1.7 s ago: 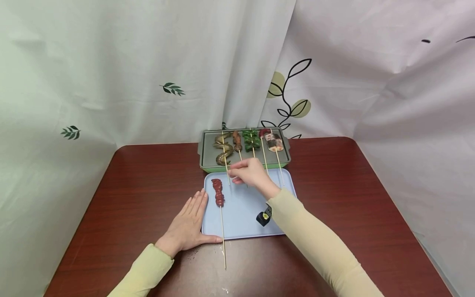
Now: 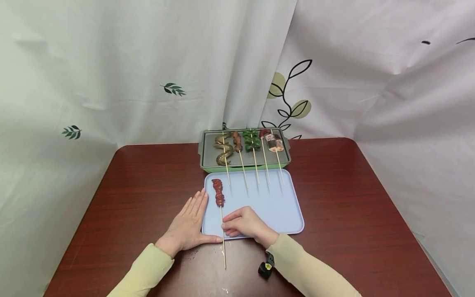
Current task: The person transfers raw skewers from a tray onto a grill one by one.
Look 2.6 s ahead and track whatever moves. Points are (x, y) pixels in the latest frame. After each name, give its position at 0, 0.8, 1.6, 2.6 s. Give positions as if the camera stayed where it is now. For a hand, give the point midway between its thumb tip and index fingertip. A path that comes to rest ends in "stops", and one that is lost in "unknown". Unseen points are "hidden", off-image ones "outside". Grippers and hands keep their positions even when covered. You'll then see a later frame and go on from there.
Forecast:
red meat skewer: (220, 202) (221, 200) (214, 184) (209, 147)
right hand: (218, 228) (219, 228) (217, 213) (204, 164)

